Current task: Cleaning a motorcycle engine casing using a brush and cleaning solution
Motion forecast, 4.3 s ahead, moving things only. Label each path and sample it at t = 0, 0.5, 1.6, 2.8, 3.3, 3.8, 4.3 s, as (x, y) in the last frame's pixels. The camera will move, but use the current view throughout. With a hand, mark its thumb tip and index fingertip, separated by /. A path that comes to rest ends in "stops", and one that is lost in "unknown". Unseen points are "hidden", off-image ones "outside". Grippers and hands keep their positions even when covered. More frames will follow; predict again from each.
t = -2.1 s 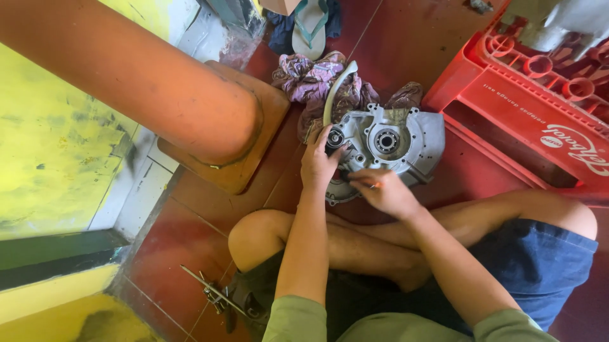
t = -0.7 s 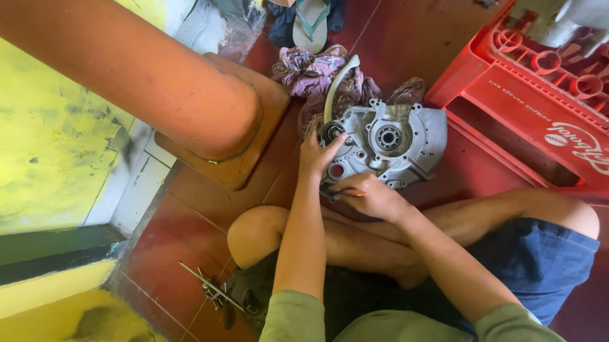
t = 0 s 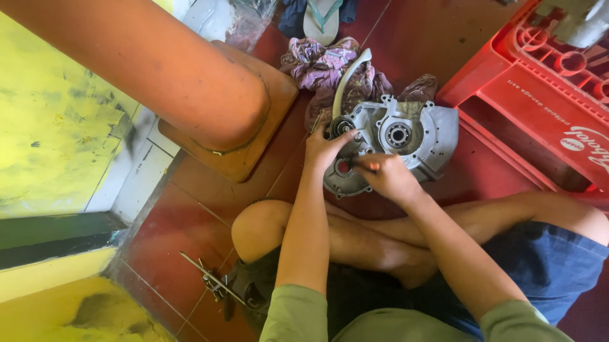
orange-handled brush: (366, 165) (360, 166) (377, 163) (368, 181) (362, 180) (378, 162) (374, 147)
right hand: (355, 172)/(355, 163) (350, 175)/(352, 173) (368, 172)/(374, 169) (361, 186)/(355, 176) (353, 187)/(349, 182) (372, 163)/(371, 159) (364, 154)/(373, 154)

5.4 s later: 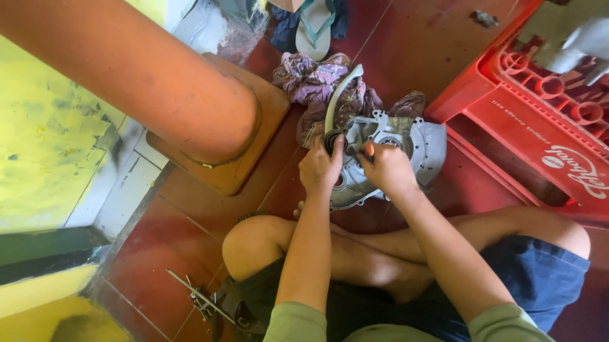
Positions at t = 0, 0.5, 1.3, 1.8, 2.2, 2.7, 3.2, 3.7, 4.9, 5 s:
orange-handled brush: (367, 151) (408, 158) (402, 131) (404, 131) (400, 119) (395, 124) (362, 130) (372, 110) (391, 125) (396, 122)
left hand: (343, 139)/(325, 142) (343, 140)/(316, 127) (379, 163)/(364, 135) (378, 161)/(364, 134) (376, 161)/(361, 132) (375, 159)/(358, 131) (311, 129)/(314, 124) (304, 126)/(312, 120) (338, 128)/(338, 121) (339, 128)/(339, 121)
right hand: (360, 159)/(370, 157) (390, 161)/(394, 162) (394, 128)/(391, 126) (394, 130)/(392, 124) (387, 120)/(386, 113) (383, 137)/(383, 129) (352, 125)/(345, 120) (364, 114)/(367, 117) (374, 135)/(379, 132) (381, 128)/(385, 124)

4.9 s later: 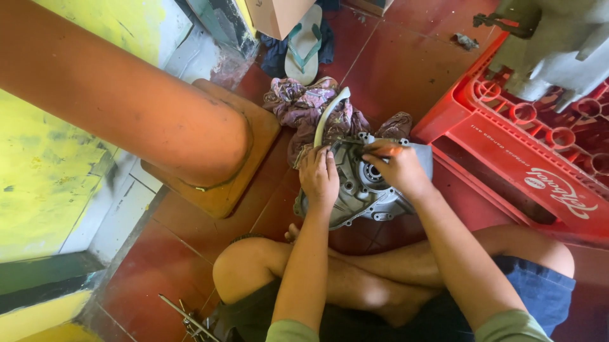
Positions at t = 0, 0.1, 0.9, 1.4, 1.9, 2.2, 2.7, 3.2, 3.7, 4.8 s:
grey metal engine casing: (365, 181) (366, 181) (367, 179) (366, 180) (369, 179) (370, 184) (369, 178) (372, 182) (377, 176) (376, 174)
orange-handled brush: (381, 150) (386, 146) (399, 185) (424, 162) (432, 174) (392, 208) (388, 209) (341, 217) (323, 193) (379, 189)
left hand: (331, 152)/(331, 146) (331, 152)/(331, 145) (333, 151)/(332, 145) (366, 172)/(349, 154) (364, 170)/(357, 156) (319, 153)/(319, 146) (298, 151)/(304, 152) (298, 149)/(299, 152) (294, 142)/(305, 147) (301, 146)/(306, 149)
right hand: (365, 159)/(370, 156) (371, 152)/(375, 149) (384, 194)/(381, 185) (406, 161)/(407, 156) (416, 176)/(423, 180) (375, 212)/(380, 211) (383, 208)/(379, 206) (329, 229)/(335, 227) (320, 193)/(309, 184) (370, 196)/(377, 191)

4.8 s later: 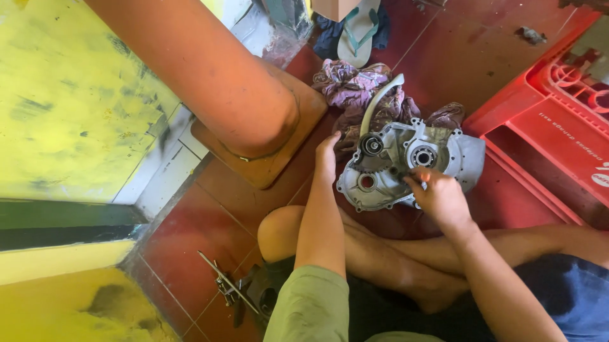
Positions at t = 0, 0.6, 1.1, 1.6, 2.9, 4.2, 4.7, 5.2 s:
grey metal engine casing: (412, 166) (417, 164) (417, 163) (425, 160) (425, 162) (409, 173) (403, 173) (399, 174)
orange-handled brush: (417, 177) (423, 193) (411, 205) (439, 196) (425, 209) (420, 211) (453, 186) (425, 207)
left hand: (340, 131)/(344, 135) (346, 129)/(347, 131) (346, 136)/(351, 133) (345, 137)/(350, 138) (349, 136)/(347, 136) (373, 148)/(366, 139) (378, 158)/(369, 138) (373, 157)/(368, 140)
right hand: (406, 183)/(414, 179) (409, 195)/(411, 190) (399, 212)/(398, 203) (425, 201)/(425, 187) (412, 209)/(412, 201) (405, 210)/(402, 204) (443, 183)/(444, 177) (413, 204)/(412, 197)

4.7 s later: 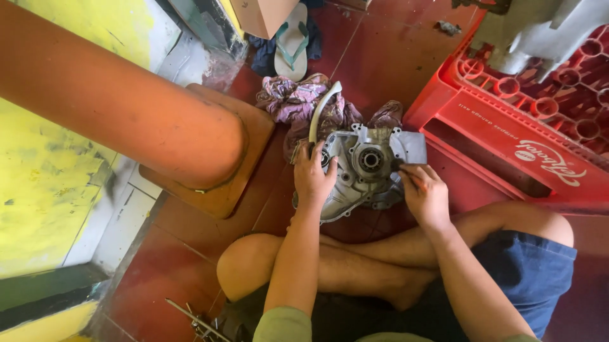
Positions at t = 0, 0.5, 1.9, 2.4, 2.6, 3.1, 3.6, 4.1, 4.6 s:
orange-handled brush: (409, 176) (388, 201) (389, 205) (368, 222) (391, 205) (364, 231) (397, 200) (391, 210) (425, 188)
left hand: (336, 160)/(324, 143) (332, 160)/(323, 144) (329, 162)/(315, 139) (334, 167)/(332, 150) (332, 168)/(333, 150) (333, 170)/(333, 154) (325, 164)/(302, 145) (316, 178)/(300, 176) (305, 169)/(295, 159)
right hand: (400, 175)/(399, 169) (376, 199)/(374, 193) (383, 203)/(380, 199) (359, 218)/(354, 215) (383, 199)/(379, 194) (356, 229)/(352, 223) (378, 200)/(381, 199) (373, 212)/(373, 209) (407, 189)/(409, 187)

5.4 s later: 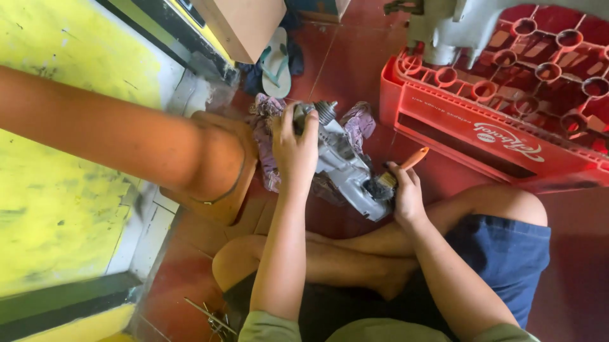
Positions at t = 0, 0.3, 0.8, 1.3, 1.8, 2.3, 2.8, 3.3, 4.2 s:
grey metal engine casing: (341, 166) (341, 163) (328, 167) (323, 174) (319, 175) (317, 178) (315, 180) stops
orange-handled brush: (397, 172) (382, 183) (362, 226) (351, 232) (343, 259) (359, 254) (372, 217) (398, 214) (395, 226)
left hand: (318, 114)/(302, 103) (345, 103)/(332, 92) (332, 116)/(316, 103) (326, 125)/(317, 114) (321, 132)/(313, 119) (317, 131)/(307, 116) (314, 134)/(306, 119) (316, 134)/(308, 120) (311, 134)/(306, 125)
right hand: (388, 161)/(389, 162) (379, 171)/(372, 175) (336, 211)/(330, 204) (338, 233)/(331, 218) (340, 254)/(326, 241) (350, 247)/(335, 234) (352, 219)/(352, 212) (374, 218)/(382, 213) (372, 232)/(373, 222)

